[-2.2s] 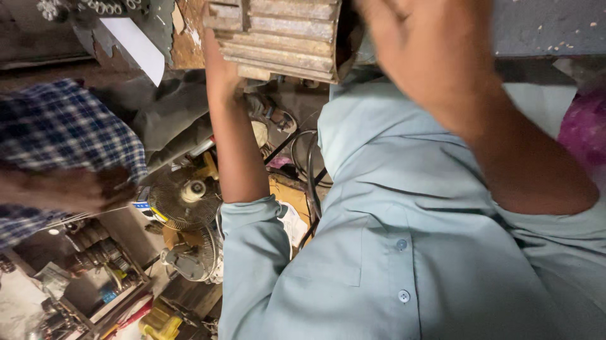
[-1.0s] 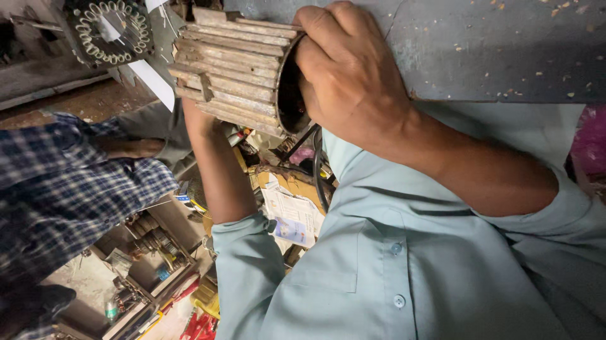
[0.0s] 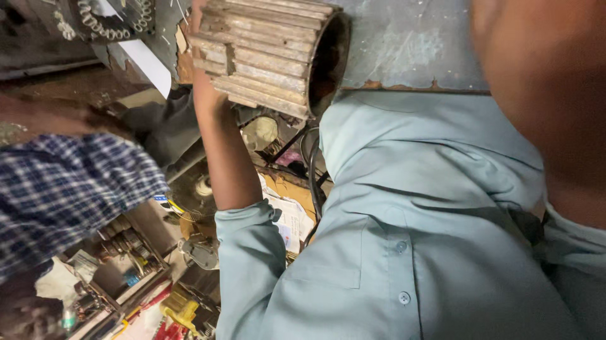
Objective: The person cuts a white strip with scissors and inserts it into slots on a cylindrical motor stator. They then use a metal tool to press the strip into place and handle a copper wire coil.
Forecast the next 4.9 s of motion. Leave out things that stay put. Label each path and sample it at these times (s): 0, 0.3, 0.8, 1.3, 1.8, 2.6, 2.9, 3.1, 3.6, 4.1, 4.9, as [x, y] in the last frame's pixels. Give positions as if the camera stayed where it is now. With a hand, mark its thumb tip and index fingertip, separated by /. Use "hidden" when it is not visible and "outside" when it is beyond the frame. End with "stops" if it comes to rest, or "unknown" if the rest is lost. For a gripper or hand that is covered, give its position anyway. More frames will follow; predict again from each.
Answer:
ribbed cylindrical motor stator: [270, 55] [273, 62] [264, 62] [252, 56] [250, 57] [273, 37] [278, 37] [277, 39] [263, 47] [259, 47] [259, 40]
black-handled screwdriver: hidden [383, 62] [387, 59] [379, 57] [371, 54] hidden hidden hidden hidden hidden hidden
left hand: [232, 35]/[215, 1] [236, 45]/[217, 12] [230, 50]/[212, 18] [222, 43]/[219, 24] [210, 43]/[211, 25] [237, 35]/[215, 4] [240, 49]/[241, 39] [241, 57]/[239, 49] [234, 54]/[236, 37] [226, 48]/[226, 30] [202, 30]/[207, 7]
right hand: [466, 33]/[463, 18] [409, 83]/[401, 69] [380, 72]/[362, 55] [345, 81]/[349, 67] [377, 84]/[353, 52] [460, 42]/[458, 11] [419, 35]/[413, 8] [340, 88]/[329, 73] [332, 82]/[327, 74] [329, 67]/[323, 58] [330, 53]/[327, 42]

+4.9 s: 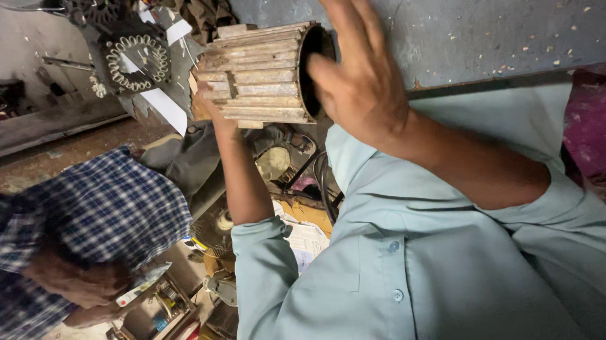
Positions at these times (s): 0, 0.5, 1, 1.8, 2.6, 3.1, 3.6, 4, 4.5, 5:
ribbed cylindrical motor stator: [263, 76] [254, 82] [259, 81] [259, 78] [250, 81] [250, 83] [251, 87] [254, 87] [256, 88] [291, 63]
left hand: [213, 75]/[216, 56] [220, 71]/[229, 55] [226, 82]/[222, 64] [198, 83]/[209, 64] [190, 84]/[205, 58] [188, 88]/[200, 64] [183, 100]/[193, 74] [199, 101]/[204, 78] [225, 94]/[220, 78] [186, 72]/[179, 63]
right hand: [327, 75]/[323, 66] [305, 62]/[291, 15] [326, 96]/[329, 72] [357, 59]/[361, 57] [325, 66]/[324, 62] [323, 68]/[322, 60] [318, 69]/[320, 58] [318, 62]/[320, 53] [321, 72]/[317, 50] outside

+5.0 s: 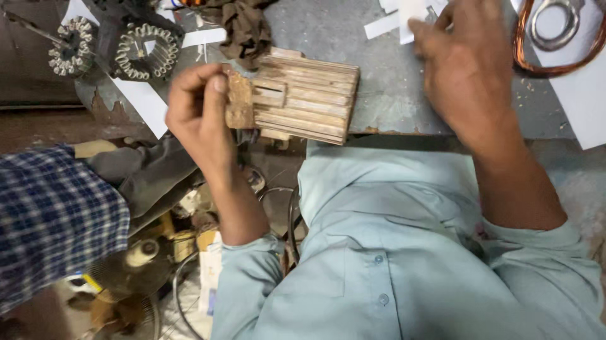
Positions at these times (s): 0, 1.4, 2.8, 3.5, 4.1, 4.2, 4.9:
ribbed cylindrical motor stator: [305, 97] [305, 97] [294, 110] [296, 108] [326, 77] [328, 73] [342, 61]
white insulation strip: [411, 23] [389, 176] hidden hidden hidden hidden hidden
left hand: [223, 81]/[218, 72] [376, 180]/[378, 167] [255, 102]/[255, 98] [269, 97]/[250, 70] [295, 71]/[297, 41] [298, 68]/[300, 38] [303, 55]/[301, 24]
right hand: [433, 56]/[414, 43] [386, 187]/[388, 169] [364, 116]/[361, 114] [358, 110]/[362, 109] [368, 86]/[372, 81] [368, 83]/[369, 75] [382, 54]/[374, 46]

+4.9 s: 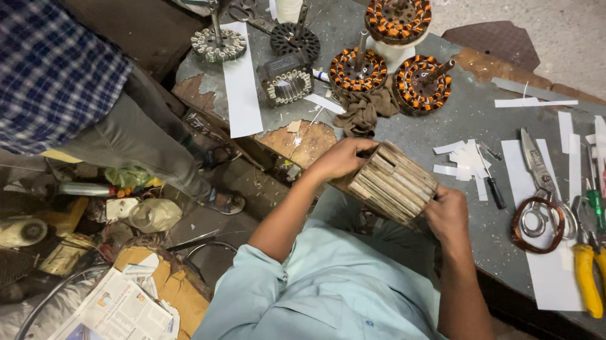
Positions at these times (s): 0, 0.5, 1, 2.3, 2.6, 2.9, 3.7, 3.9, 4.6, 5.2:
ribbed cylindrical motor stator: [394, 183] [393, 181] [396, 182] [414, 176] [395, 174] [395, 176] [398, 174] [396, 173] [395, 172] [396, 187]
left hand: [374, 164]/[383, 146] [373, 160]/[382, 144] [388, 191]/[369, 163] [378, 221]/[382, 218] [370, 222]/[373, 220] [372, 221]/[373, 222] [373, 215]/[366, 220] [372, 217]/[367, 217] [372, 212]/[347, 167] [384, 247]/[383, 218]
right hand: [421, 195]/[417, 187] [423, 194]/[424, 188] [438, 194]/[436, 167] [410, 222]/[413, 218] [415, 227]/[405, 219] [393, 214]/[400, 215] [392, 209]/[395, 196] [396, 215]/[407, 210] [409, 214]/[439, 188] [416, 191]/[431, 170]

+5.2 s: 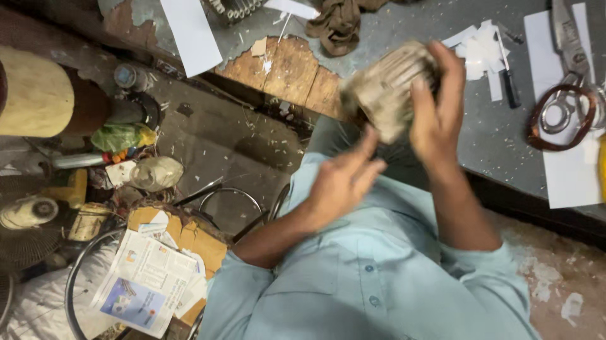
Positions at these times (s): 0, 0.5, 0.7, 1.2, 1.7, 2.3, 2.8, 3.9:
left hand: [379, 160]/[375, 129] [379, 151]/[368, 141] [380, 145]/[372, 140] [356, 143]/[360, 141] [355, 135]/[355, 129] [360, 148]/[360, 139] [350, 150]/[350, 140] [350, 150]/[349, 140]
right hand: [412, 89]/[429, 58] [431, 107]/[438, 94] [415, 151]/[419, 144] [379, 142]/[381, 124] [375, 138]/[377, 119] [397, 54]/[384, 46] [391, 64]/[380, 52] [396, 56]/[383, 46]

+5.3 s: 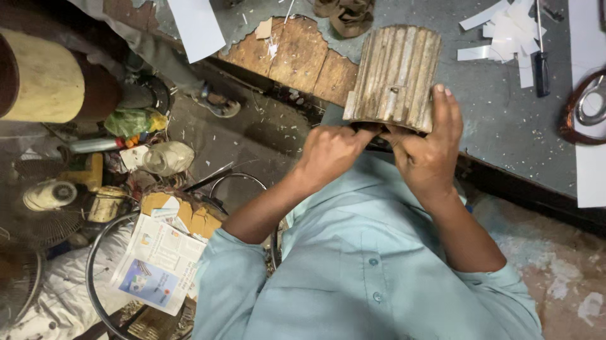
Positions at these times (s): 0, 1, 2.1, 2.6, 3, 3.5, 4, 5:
ribbed cylindrical motor stator: [396, 78] [398, 77] [425, 60] [440, 52] [455, 47] [429, 53] [427, 55] [359, 86]
left hand: [359, 137]/[371, 128] [375, 136]/[366, 135] [361, 65]/[366, 38] [372, 75]/[368, 56] [370, 69]/[361, 49] [354, 69]/[351, 44] [361, 90]/[354, 66] [327, 95]/[318, 44]
right hand: [384, 136]/[393, 124] [389, 135]/[395, 123] [459, 2]/outside [471, 3]/[452, 1] [472, 3]/[458, 3] outside [463, 9]/[447, 5] outside

